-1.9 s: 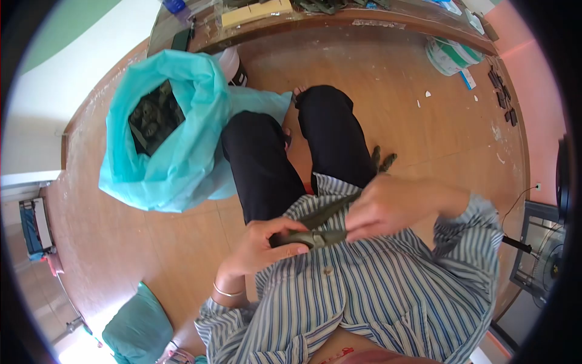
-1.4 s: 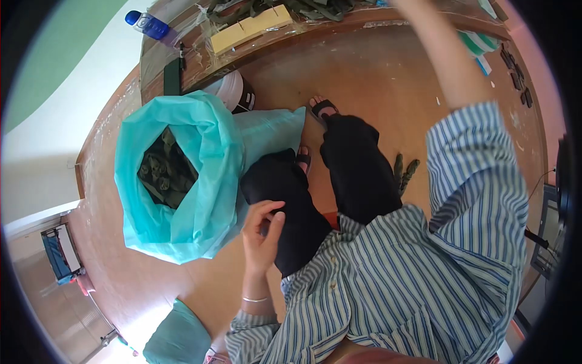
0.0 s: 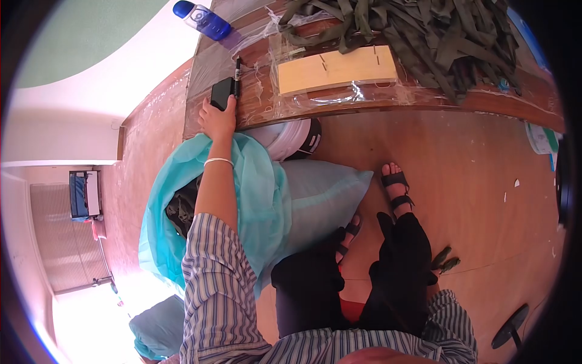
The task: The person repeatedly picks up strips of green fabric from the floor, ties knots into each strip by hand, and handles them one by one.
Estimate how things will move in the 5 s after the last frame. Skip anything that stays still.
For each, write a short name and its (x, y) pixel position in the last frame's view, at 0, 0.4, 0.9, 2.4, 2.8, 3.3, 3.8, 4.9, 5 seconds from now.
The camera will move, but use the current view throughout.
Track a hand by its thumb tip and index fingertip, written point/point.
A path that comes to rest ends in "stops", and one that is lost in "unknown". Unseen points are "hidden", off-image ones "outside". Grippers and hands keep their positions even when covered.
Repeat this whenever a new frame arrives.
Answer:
olive green fabric strip: (446, 267) (440, 261) (431, 217) (332, 351) outside outside outside outside outside
left hand: (233, 97)/(205, 100) (232, 97)/(205, 99) (297, 228)/(301, 195) outside outside outside outside outside outside
right hand: (425, 261)/(429, 260) (424, 260)/(426, 260) (436, 248)/(437, 241) outside outside outside outside outside outside

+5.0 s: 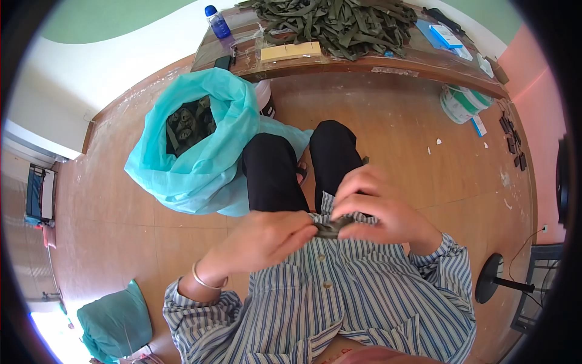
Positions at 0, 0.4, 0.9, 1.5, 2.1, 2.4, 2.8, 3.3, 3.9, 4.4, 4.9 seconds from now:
olive green fabric strip: (329, 228) (333, 239) (332, 213) (335, 213) (337, 222) (351, 203) (325, 216) (406, 160) (366, 202) (361, 204) (366, 203)
left hand: (308, 233)/(304, 233) (315, 239)/(309, 247) (317, 216)/(317, 229) (300, 239)/(302, 216) (332, 231)/(320, 230) (302, 235)/(291, 239) (319, 224)/(310, 225) (281, 234)/(282, 232) (344, 219)/(341, 215) (301, 224)/(300, 221) (359, 222)/(363, 184)
right hand: (337, 230)/(348, 223) (346, 228)/(360, 228) (332, 204)/(348, 207) (386, 180)/(381, 175) (346, 198)/(364, 206) (403, 152)/(409, 168) (324, 207)/(338, 210) (419, 143)/(425, 159) (405, 155)/(414, 159) (420, 164)/(433, 189) (386, 189)/(408, 200)

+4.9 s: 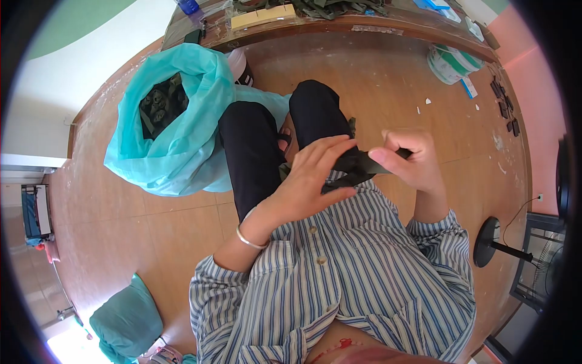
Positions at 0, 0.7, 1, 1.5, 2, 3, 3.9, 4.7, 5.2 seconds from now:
olive green fabric strip: (353, 167) (348, 173) (338, 180) (344, 203) (331, 207) (334, 206) (329, 204) (327, 191) (327, 195)
left hand: (347, 188)/(348, 145) (331, 178)/(327, 173) (322, 181)/(317, 178) (336, 225)/(322, 219) (338, 214)/(328, 202) (335, 206)/(336, 204) (329, 236)/(314, 229) (320, 211)/(316, 209) (319, 217)/(316, 210)
right hand: (375, 149)/(401, 161) (368, 167)/(374, 164) (356, 185)/(365, 179) (348, 207)/(371, 210) (350, 195)/(369, 202) (332, 196)/(355, 203) (347, 220)/(367, 223) (345, 207)/(347, 211) (347, 212)/(347, 217)

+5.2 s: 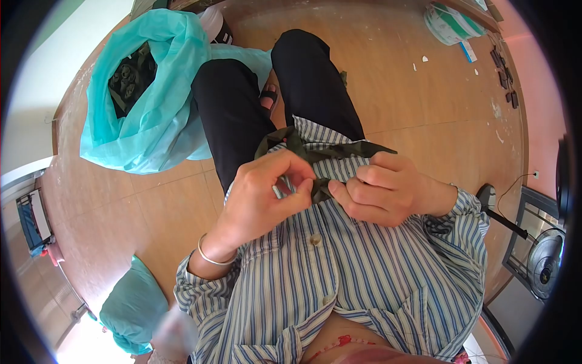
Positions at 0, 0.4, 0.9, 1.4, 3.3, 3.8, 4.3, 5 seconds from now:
olive green fabric strip: (344, 78) (344, 78) (344, 78) (344, 78) (344, 78) (344, 78) (347, 49) (305, 99)
left hand: (310, 191)/(306, 183) (312, 189)/(313, 183) (282, 160)/(271, 154) (324, 205)/(316, 204) unknown
right hand: (344, 185)/(345, 191) (339, 190)/(341, 196) (352, 196)/(357, 206) (353, 208)/(369, 208) unknown

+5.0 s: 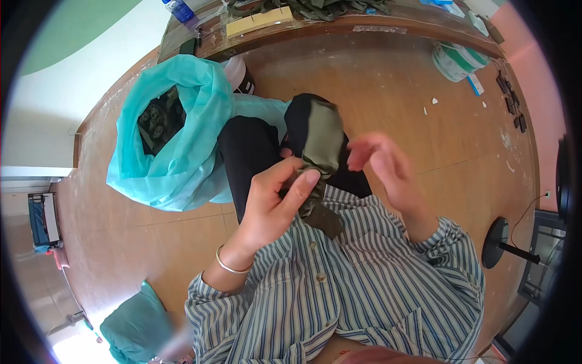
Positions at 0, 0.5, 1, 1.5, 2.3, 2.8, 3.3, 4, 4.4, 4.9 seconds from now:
olive green fabric strip: (316, 173) (249, 188) (238, 194) (265, 204) (316, 216) (319, 219) (318, 229) (321, 201) (317, 211) (315, 198)
left hand: (314, 181)/(316, 179) (194, 156)/(198, 140) (186, 167)/(189, 156) (294, 218)/(290, 182) (318, 229)/(317, 220) (309, 225)/(312, 214) (304, 241)/(302, 227) (299, 223)/(290, 225) (303, 224)/(294, 225) (276, 229)/(267, 232)
right hand: (360, 159)/(349, 151) (323, 215)/(301, 203) (291, 242)/(275, 211) (317, 216)/(297, 186) (337, 208)/(344, 207) (329, 229)/(340, 223) (339, 236)/(354, 226) (364, 161)/(367, 169) (329, 180)/(349, 188) (357, 145)/(365, 149)

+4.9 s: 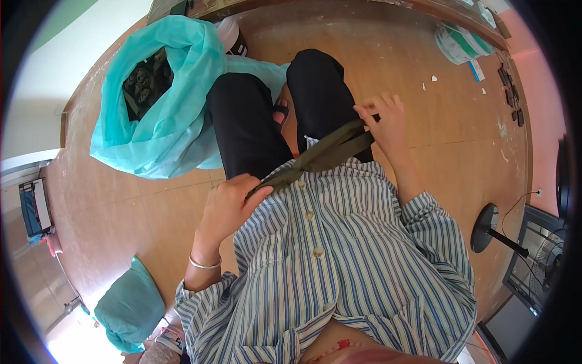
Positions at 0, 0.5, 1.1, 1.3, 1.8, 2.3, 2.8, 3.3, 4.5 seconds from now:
olive green fabric strip: (314, 159) (310, 166) (360, 144) (366, 136) (344, 179) (375, 163) (347, 178) (358, 168) (333, 167)
left hand: (271, 192)/(260, 196) (287, 191)/(277, 197) (327, 161)/(320, 148) (349, 166)/(344, 153) (335, 191)/(332, 179) (343, 167)/(340, 144) (351, 191)/(349, 174) (320, 179)/(320, 171) (301, 157)/(305, 142)
right hand: (360, 106)/(368, 111) (334, 114)/(350, 129) (372, 94)/(387, 110) (370, 90)/(386, 100) (339, 148)/(366, 169) (376, 142)/(405, 161) (342, 160)/(370, 172) (357, 148)/(383, 166) (332, 185)/(338, 179)

